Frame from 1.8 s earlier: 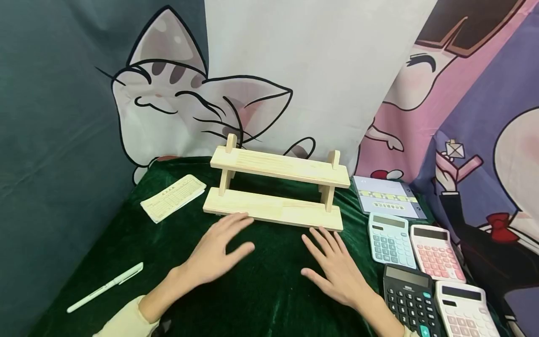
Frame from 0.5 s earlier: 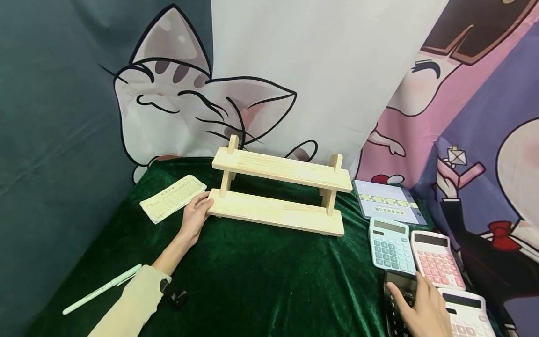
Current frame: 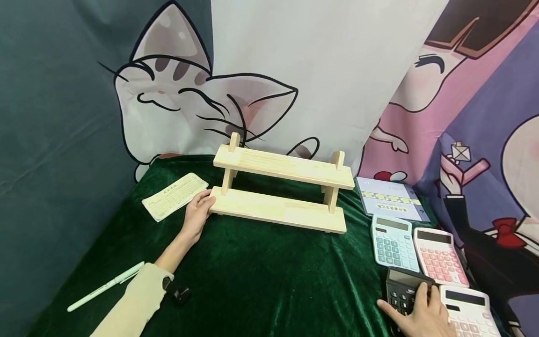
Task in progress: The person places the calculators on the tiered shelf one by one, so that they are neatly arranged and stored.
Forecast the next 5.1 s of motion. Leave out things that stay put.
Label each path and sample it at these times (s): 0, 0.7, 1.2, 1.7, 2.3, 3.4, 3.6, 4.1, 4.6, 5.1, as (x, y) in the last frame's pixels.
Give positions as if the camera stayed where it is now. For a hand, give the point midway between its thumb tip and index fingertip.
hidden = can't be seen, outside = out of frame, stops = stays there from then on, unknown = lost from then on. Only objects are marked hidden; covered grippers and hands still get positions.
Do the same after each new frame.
black calculator: (413, 303) (407, 299) (398, 292) (379, 272) (350, 233) (286, 170) (271, 161) (259, 155) stops
right hand: (405, 297) (404, 295) (393, 285) (374, 268) (344, 231) (279, 170) (266, 162) (253, 152) (257, 151) (258, 169)

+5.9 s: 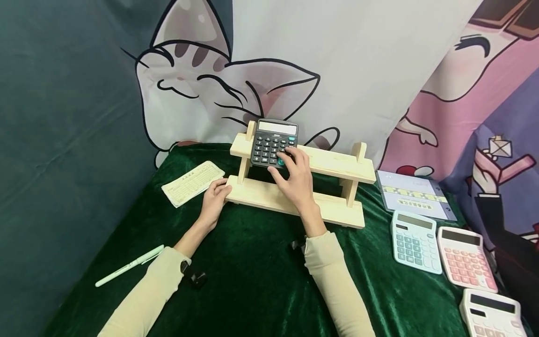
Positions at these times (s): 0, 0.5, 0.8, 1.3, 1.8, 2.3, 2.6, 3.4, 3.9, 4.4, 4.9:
light blue calculator: (416, 242) (416, 242) (416, 242) (416, 242) (416, 242) (416, 242) (414, 240) (414, 240) (409, 229) (398, 204) (380, 183)
right hand: (272, 161) (268, 161) (269, 162) (309, 165) (388, 191) (414, 222) (414, 229) (413, 231) (408, 220) (398, 195) (380, 172)

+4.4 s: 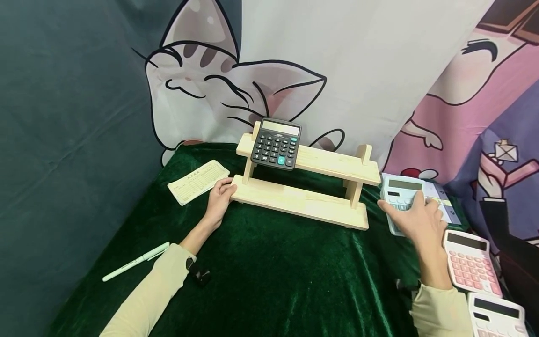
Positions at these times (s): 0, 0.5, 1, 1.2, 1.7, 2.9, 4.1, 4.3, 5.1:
light blue calculator: (404, 205) (388, 185) (361, 169) (354, 164) (345, 159) (346, 159) (344, 156) stops
right hand: (403, 198) (385, 174) (357, 161) (349, 158) (339, 154) (348, 177) (338, 174) (337, 172) (333, 173)

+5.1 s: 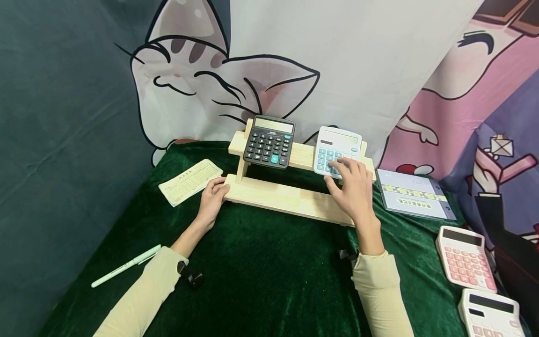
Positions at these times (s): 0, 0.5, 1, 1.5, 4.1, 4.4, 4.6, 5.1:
white calculator with pale pink keys: (492, 318) (492, 318) (492, 318) (492, 318) hidden hidden (460, 296) (425, 267)
right hand: (328, 171) (329, 171) (347, 167) (399, 188) unknown

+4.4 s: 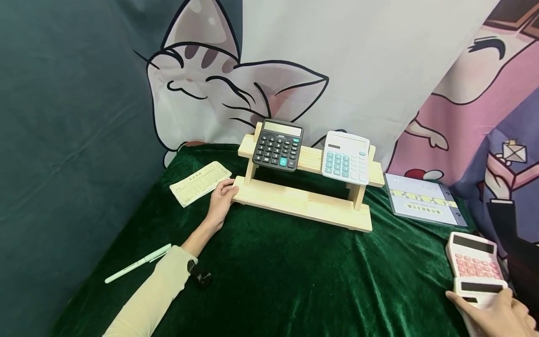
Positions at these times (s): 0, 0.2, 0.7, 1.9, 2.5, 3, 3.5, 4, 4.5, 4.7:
white calculator with pale pink keys: hidden (471, 304) (435, 272) (350, 228) (306, 204) (281, 194) (277, 192) stops

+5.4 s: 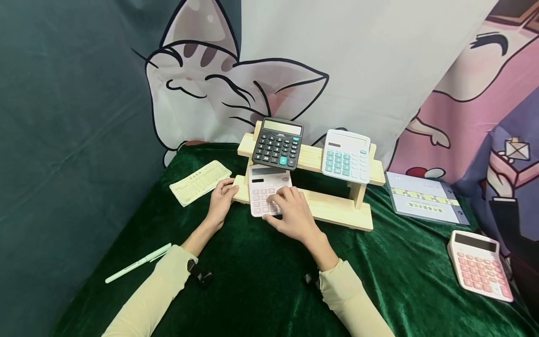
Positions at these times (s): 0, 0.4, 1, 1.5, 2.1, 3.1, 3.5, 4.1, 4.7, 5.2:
pink calculator: (480, 265) (480, 265) (480, 265) (480, 265) (480, 265) (480, 265) (481, 265) (480, 264) (476, 261) (463, 254)
right hand: (266, 210) (263, 211) (262, 210) (260, 210) (283, 207) (435, 224) (467, 242) (478, 259) (473, 254) (459, 249)

